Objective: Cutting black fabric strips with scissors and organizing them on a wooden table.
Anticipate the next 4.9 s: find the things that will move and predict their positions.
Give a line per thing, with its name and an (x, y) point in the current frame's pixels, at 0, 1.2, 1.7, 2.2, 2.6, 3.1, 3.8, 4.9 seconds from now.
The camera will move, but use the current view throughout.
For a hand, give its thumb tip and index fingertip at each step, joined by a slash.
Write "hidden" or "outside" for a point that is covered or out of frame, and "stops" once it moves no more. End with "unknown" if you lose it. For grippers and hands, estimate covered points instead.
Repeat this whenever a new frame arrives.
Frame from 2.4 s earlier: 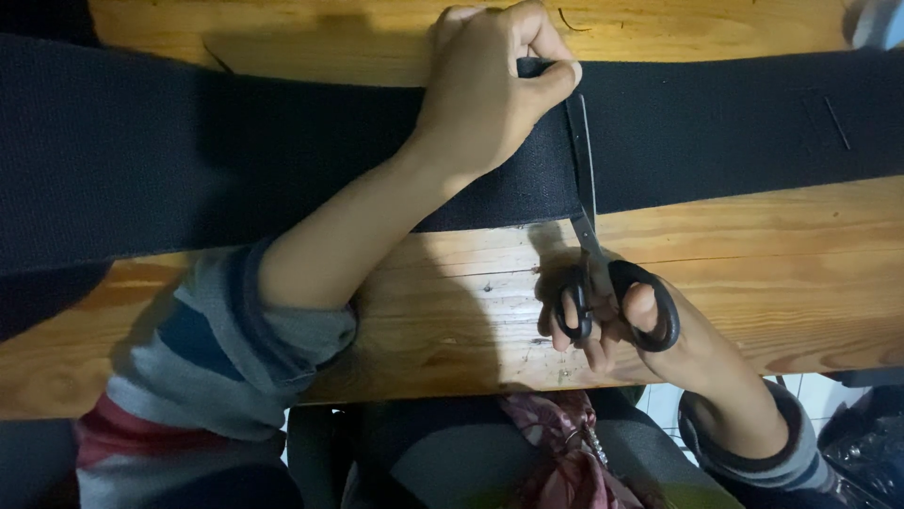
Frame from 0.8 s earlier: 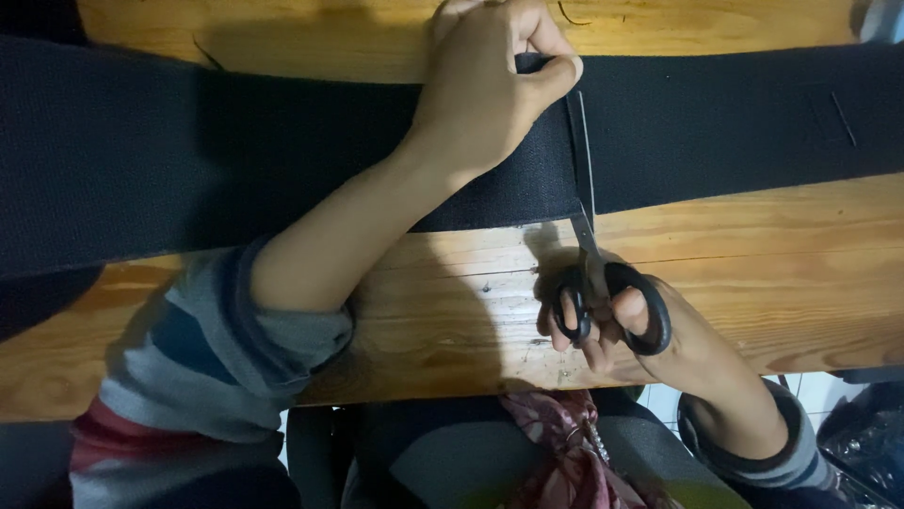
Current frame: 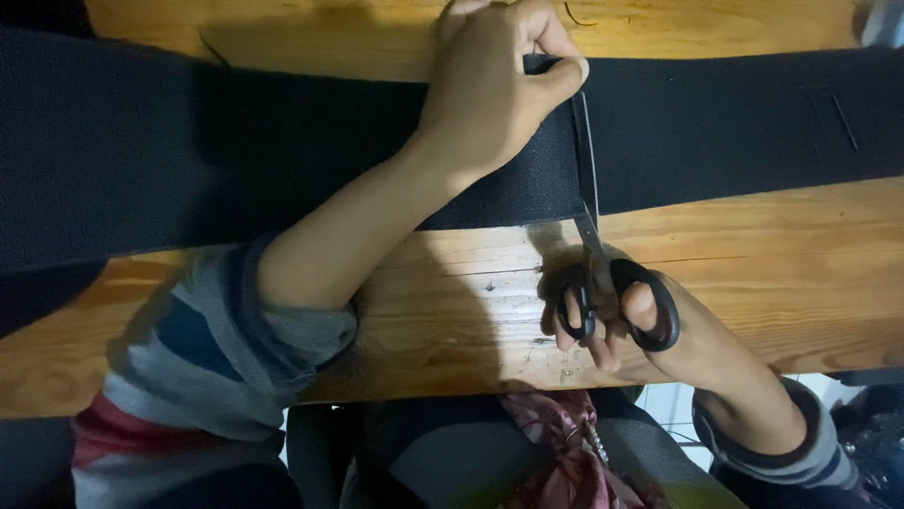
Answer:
right hand: (650, 296)/(579, 332) (651, 310)/(571, 331) (650, 308)/(570, 332) (645, 305)/(577, 331) (631, 302)/(581, 328) (636, 296)/(591, 350) (627, 298)/(612, 357) (625, 298)/(584, 331)

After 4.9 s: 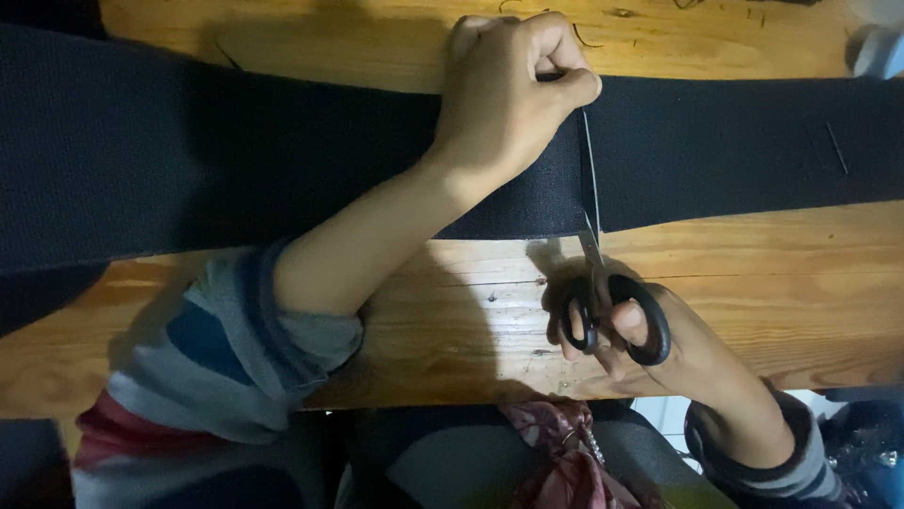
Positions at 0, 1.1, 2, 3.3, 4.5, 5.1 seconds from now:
black-handled scissors: (596, 269) (596, 266) (604, 266) (620, 264) (617, 262) (612, 261)
long black fabric strip: (340, 153) (339, 152) (329, 155) (314, 150) stops
left hand: (593, 80)/(568, 91) (592, 74)/(572, 88) (597, 79)/(581, 87) (602, 72)/(588, 87) (602, 76)/(585, 85) (609, 71)/(592, 86)
right hand: (632, 312)/(587, 341) (648, 315)/(583, 342) (651, 311)/(558, 312) (664, 301)/(573, 317) (660, 300)/(559, 300) (653, 302)/(557, 304)

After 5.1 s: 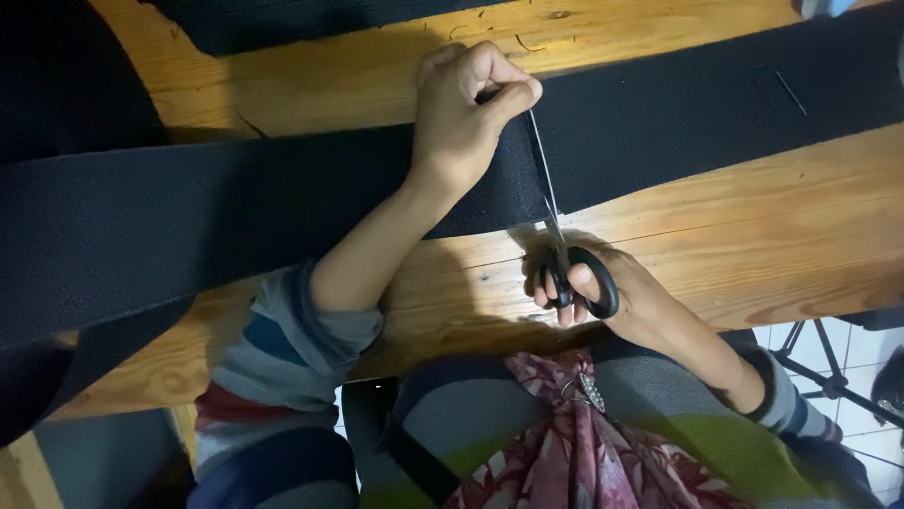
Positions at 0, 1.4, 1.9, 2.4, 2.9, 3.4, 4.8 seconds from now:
left hand: (538, 84)/(527, 98) (535, 85)/(525, 100) (536, 85)/(524, 100) (534, 83)/(515, 103) (536, 84)/(522, 97) (540, 83)/(521, 94) (533, 78)/(507, 86)
right hand: (577, 271)/(529, 279) (580, 268)/(531, 288) (572, 272)/(538, 294) (574, 268)/(542, 293) (572, 264)/(539, 293) (570, 260)/(533, 289) (568, 260)/(531, 288)

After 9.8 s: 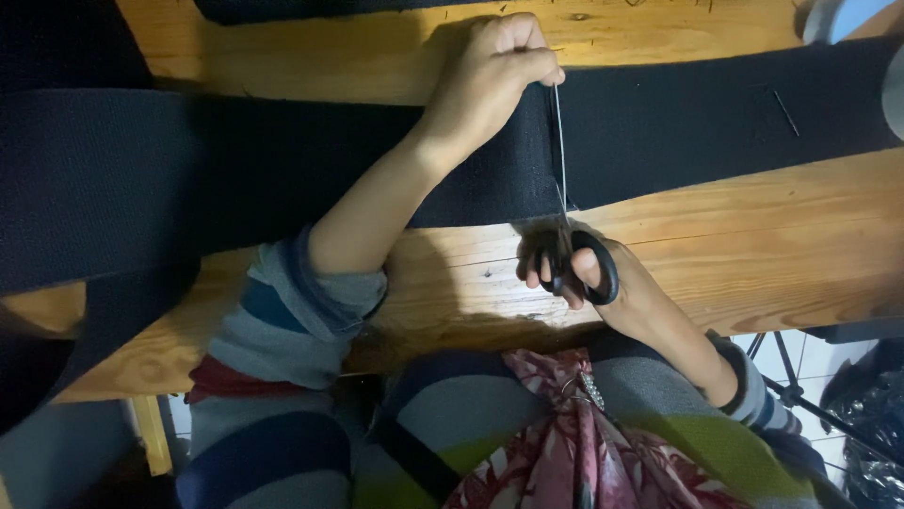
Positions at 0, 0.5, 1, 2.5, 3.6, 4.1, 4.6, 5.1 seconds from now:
left hand: (561, 68)/(541, 80) (561, 61)/(556, 78) (558, 60)/(555, 79) (559, 60)/(553, 79) (530, 102)/(517, 90) (532, 105)/(524, 87) (530, 105)/(524, 87) (532, 106)/(524, 95)

